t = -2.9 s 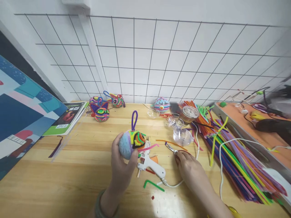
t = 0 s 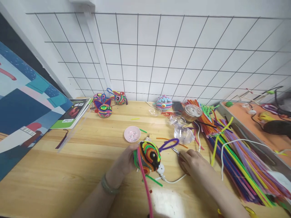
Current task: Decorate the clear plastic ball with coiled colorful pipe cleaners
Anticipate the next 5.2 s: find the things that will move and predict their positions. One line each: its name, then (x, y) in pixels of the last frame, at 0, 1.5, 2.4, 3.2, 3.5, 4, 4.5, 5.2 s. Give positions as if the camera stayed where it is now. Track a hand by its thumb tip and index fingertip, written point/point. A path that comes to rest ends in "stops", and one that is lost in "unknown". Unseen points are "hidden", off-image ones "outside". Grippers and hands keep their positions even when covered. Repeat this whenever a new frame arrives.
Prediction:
plastic ball decorated with colorful pipe cleaners: (147, 157) (153, 154) (137, 141) (125, 135) (127, 136) (134, 139) (135, 140) (136, 140)
white hot glue gun: (159, 169) (159, 169) (159, 169) (156, 150) (167, 155) (157, 153) (153, 151) (158, 154)
pink pipe cleaner: (145, 180) (161, 163) (153, 149) (136, 131) (138, 126) (149, 131) (151, 134) (152, 135)
left hand: (141, 145)/(148, 148) (153, 154)/(149, 142) (129, 136)/(134, 134) (115, 131)/(121, 128) (119, 131)/(123, 129) (128, 133)/(135, 131) stops
right hand: (182, 160)/(180, 161) (163, 163)/(164, 172) (179, 163)/(175, 164) (167, 161)/(159, 149) (172, 170)/(168, 167) (164, 170)/(157, 168) (162, 169)/(154, 163) (163, 171)/(157, 168)

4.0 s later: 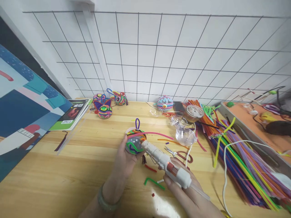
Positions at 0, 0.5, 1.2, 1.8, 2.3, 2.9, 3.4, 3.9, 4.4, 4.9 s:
plastic ball decorated with colorful pipe cleaners: (135, 141) (137, 142) (137, 143) (137, 143) (137, 142) (133, 140) (134, 141) (142, 146) (150, 152) (152, 155)
white hot glue gun: (166, 163) (161, 160) (164, 161) (166, 162) (168, 162) (187, 175) (159, 170) (163, 176) stops
pink pipe cleaner: (151, 133) (153, 136) (154, 136) (154, 137) (153, 136) (148, 131) (152, 137) (165, 152) (166, 168) (163, 165)
left hand: (129, 135)/(136, 133) (130, 136)/(137, 134) (131, 136)/(137, 133) (131, 137)/(137, 134) (131, 136)/(136, 133) (124, 134)/(130, 132) (124, 134)/(131, 132) (133, 138)/(139, 133) (145, 149)/(144, 138) (146, 151)/(146, 140)
right hand: (168, 175)/(160, 173) (166, 174)/(157, 167) (167, 176)/(161, 172) (169, 175)/(163, 174) (169, 176)/(164, 174) (182, 182)/(176, 167) (170, 177)/(161, 165) (191, 164)/(182, 159) (170, 171)/(168, 173) (169, 166)/(167, 171)

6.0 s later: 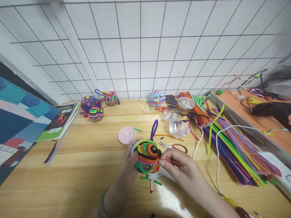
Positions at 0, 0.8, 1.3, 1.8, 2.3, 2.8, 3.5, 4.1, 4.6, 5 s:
pink pipe cleaner: (157, 161) (159, 160) (161, 159) (161, 160) (160, 160) (156, 159) (153, 159) (149, 156) (148, 154) (148, 154)
left hand: (137, 151)/(141, 141) (138, 148)/(146, 142) (142, 148)/(147, 143) (154, 165)/(146, 144) (152, 160)/(145, 144) (147, 157)/(142, 142) (143, 157)/(140, 142) (142, 156)/(138, 140) (142, 153)/(140, 139) (142, 153)/(143, 143)
right hand: (159, 160)/(160, 166) (160, 158)/(166, 158) (161, 160)/(165, 156) (160, 161)/(164, 160) (160, 159)/(161, 160) (159, 161)/(160, 166) (159, 162)/(160, 167) (161, 168)/(150, 159) (161, 165)/(149, 156) (161, 166)/(149, 156)

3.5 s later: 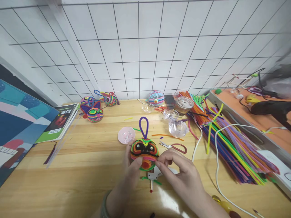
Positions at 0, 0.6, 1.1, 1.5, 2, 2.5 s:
pink pipe cleaner: (152, 159) (148, 156) (147, 154) (148, 154) (160, 166) (152, 180)
right hand: (158, 161)/(159, 166) (160, 168)/(149, 158) (161, 165)/(148, 156) (161, 166)/(149, 156) (160, 168)/(157, 173) (183, 173)/(171, 176)

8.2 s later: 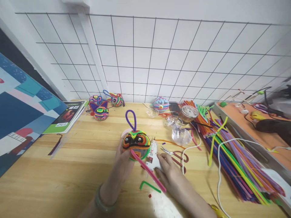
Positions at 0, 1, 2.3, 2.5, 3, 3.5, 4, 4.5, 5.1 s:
plastic ball decorated with colorful pipe cleaners: (136, 145) (146, 152) (148, 153) stops
white hot glue gun: (153, 159) (157, 169) stops
pink pipe cleaner: (149, 171) (170, 172) (171, 168) (171, 168) (171, 167) (171, 168) (168, 172) (169, 167) (169, 161)
left hand: (133, 148)/(133, 133) (146, 159)/(140, 139) (149, 160)/(142, 142) (149, 160)/(141, 142) (151, 160)/(141, 139) (152, 160)/(144, 140) (152, 157)/(144, 142) stops
right hand: (160, 169)/(154, 157) (159, 168)/(156, 167) (158, 160)/(163, 166) (159, 161)/(163, 168) (160, 159)/(163, 167) (159, 159)/(162, 167) (157, 161)/(159, 167) (160, 160)/(159, 165) (160, 157)/(161, 163)

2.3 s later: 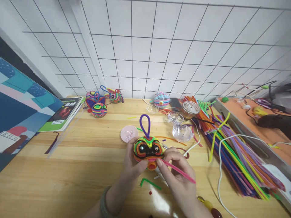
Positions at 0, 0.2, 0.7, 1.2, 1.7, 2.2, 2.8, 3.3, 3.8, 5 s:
plastic ball decorated with colorful pipe cleaners: (148, 152) (148, 152) (149, 151) (150, 151) (149, 152) (149, 152) (149, 152) (150, 152) (151, 152) (155, 157)
pink pipe cleaner: (173, 168) (173, 167) (173, 167) (173, 168) (169, 171) (171, 166) (170, 160) (167, 158) (163, 155) (161, 157)
left hand: (149, 159)/(141, 140) (149, 159)/(141, 140) (151, 158)/(140, 136) (152, 159)/(143, 138) (153, 155)/(144, 140) (152, 156)/(142, 140) (152, 155)/(144, 139) (151, 155)/(145, 138) (152, 155)/(148, 140) (151, 156)/(155, 146)
right hand: (159, 159)/(164, 165) (160, 160)/(165, 168) (160, 158)/(164, 167) (160, 158)/(164, 166) (157, 159)/(159, 166) (160, 159)/(160, 165) (161, 156)/(162, 161) (161, 155)/(163, 161) (163, 153)/(165, 158) (167, 156)/(168, 159)

